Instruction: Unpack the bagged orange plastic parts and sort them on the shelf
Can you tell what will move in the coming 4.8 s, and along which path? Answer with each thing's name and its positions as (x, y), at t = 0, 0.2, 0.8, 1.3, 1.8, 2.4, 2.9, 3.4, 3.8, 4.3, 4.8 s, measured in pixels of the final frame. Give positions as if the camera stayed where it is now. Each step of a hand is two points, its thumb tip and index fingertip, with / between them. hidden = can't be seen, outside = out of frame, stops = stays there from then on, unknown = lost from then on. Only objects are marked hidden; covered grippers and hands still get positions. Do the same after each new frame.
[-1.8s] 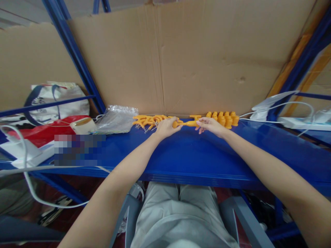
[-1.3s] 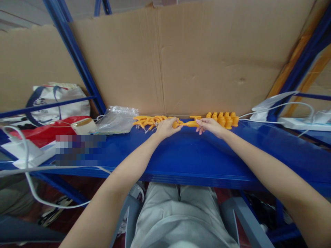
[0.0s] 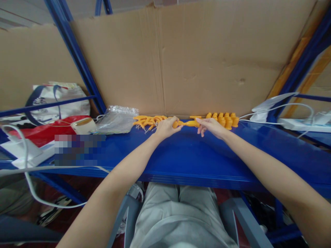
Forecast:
orange corkscrew with sleeve: (188, 124) (188, 124) (188, 124) (188, 124) (195, 115) (192, 119) stops
left hand: (181, 126)/(177, 121) (181, 126)/(178, 121) (181, 126)/(178, 121) (181, 126)/(177, 121) (172, 125)/(173, 116) (169, 130)/(170, 124) (172, 128)/(174, 125) (174, 129)/(174, 127) (176, 129)/(174, 125) (176, 128)/(174, 124) (173, 127)/(174, 123)
right hand: (194, 118)/(197, 128) (193, 117)/(196, 128) (194, 116)/(196, 126) (194, 117)/(195, 125) (193, 117)/(196, 114) (192, 122)/(193, 118) (193, 123)/(193, 120) (212, 122)/(209, 119) (213, 124)/(211, 119) (216, 121)/(213, 118) (216, 120)/(212, 119)

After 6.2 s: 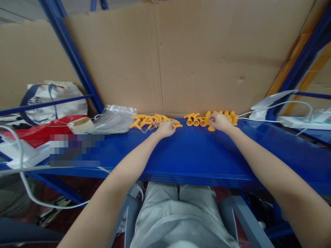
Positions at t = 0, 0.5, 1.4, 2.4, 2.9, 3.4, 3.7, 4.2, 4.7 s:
orange plastic sleeve: (211, 125) (202, 129) (196, 127) (193, 124) stops
left hand: (173, 127)/(177, 124) (173, 130)/(177, 126) (172, 130)/(175, 128) (176, 127)/(177, 122) (174, 125)/(175, 119) (176, 124)/(179, 116) (175, 126)/(176, 123) stops
right hand: (211, 120)/(207, 120) (196, 131)/(198, 130) (197, 130)/(195, 126) (191, 126)/(190, 124) (190, 125)/(190, 125) (190, 125)/(190, 124) (189, 126)/(189, 123) (191, 125)/(189, 121) (192, 120)/(188, 123)

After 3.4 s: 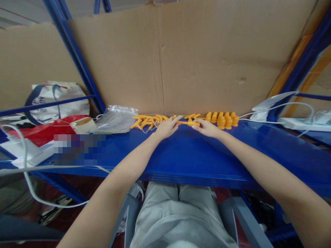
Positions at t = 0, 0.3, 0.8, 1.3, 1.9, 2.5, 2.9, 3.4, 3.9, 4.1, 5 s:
left hand: (177, 124)/(180, 117) (176, 126)/(177, 123) stops
right hand: (190, 126)/(191, 125) (189, 126)/(189, 124) (192, 126)/(190, 122) (193, 121)/(189, 123) (192, 121)/(193, 126) (192, 124)/(191, 121) (193, 119)/(194, 128) (194, 127)/(192, 122) (193, 120)/(192, 124) (193, 125)/(191, 122) (193, 126)/(192, 124)

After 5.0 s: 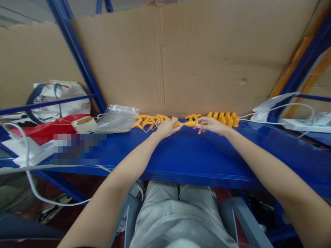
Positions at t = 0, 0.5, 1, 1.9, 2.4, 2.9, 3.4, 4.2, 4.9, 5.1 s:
orange T-handle corkscrew: (178, 124) (178, 124) (178, 125) (178, 125) (178, 126) (178, 125) (180, 116) (182, 112) (182, 117) (182, 118)
orange plastic sleeve: (192, 124) (192, 124) (192, 125) (192, 125) (191, 126) (191, 125) (195, 118) (190, 120) (186, 122) (186, 122)
left hand: (180, 126)/(176, 125) (180, 126)/(176, 125) (180, 126)/(176, 124) (180, 127)/(177, 125) (181, 127)/(178, 126) (181, 127)/(178, 125) (175, 123)/(173, 115) (166, 127)/(167, 127) stops
right hand: (193, 126)/(193, 124) (193, 121)/(195, 130) (192, 119)/(194, 130) (192, 119)/(194, 131) (192, 120)/(194, 130) (192, 130)/(189, 122) (195, 122)/(195, 116) (185, 118)/(181, 117) (186, 124)/(187, 120) (186, 124)/(187, 120)

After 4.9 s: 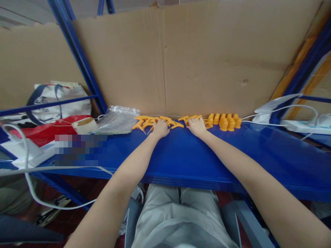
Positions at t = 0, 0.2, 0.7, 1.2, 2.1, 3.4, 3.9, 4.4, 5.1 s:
orange T-handle corkscrew: (177, 125) (177, 124) (177, 125) (177, 129) (178, 129) (176, 132) (178, 134) (177, 134) (179, 131)
orange plastic sleeve: (223, 124) (223, 124) (223, 124) (223, 124) (223, 124) (210, 129) (201, 129) (199, 130) (196, 129)
left hand: (168, 129)/(168, 128) (169, 127)/(169, 127) (173, 120)/(174, 119) (175, 120)/(175, 117) (176, 126)/(176, 122) (178, 129)/(174, 130) (181, 134)/(176, 136) (176, 128)/(175, 130) (180, 134)/(179, 128)
right hand: (187, 125)/(188, 121) (187, 125)/(189, 121) (188, 125)/(189, 121) (187, 125)/(191, 120) (190, 125)/(192, 117) (207, 129)/(208, 128) (201, 132)/(199, 129) (202, 131)/(198, 128) (195, 131)/(191, 126)

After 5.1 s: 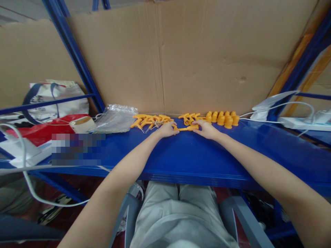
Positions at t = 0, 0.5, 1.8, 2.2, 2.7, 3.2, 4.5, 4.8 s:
orange T-handle corkscrew: (177, 130) (177, 126) (177, 125) (177, 124) stops
left hand: (179, 132)/(177, 127) (180, 128)/(179, 124) (177, 128)/(178, 125) (177, 126)/(177, 122) stops
right hand: (193, 129)/(189, 125) (194, 126)/(191, 122) (193, 126)/(190, 121) (192, 126)/(191, 120) (194, 123)/(193, 118) (193, 125)/(193, 119) (193, 115)/(196, 127) (191, 123)/(192, 121)

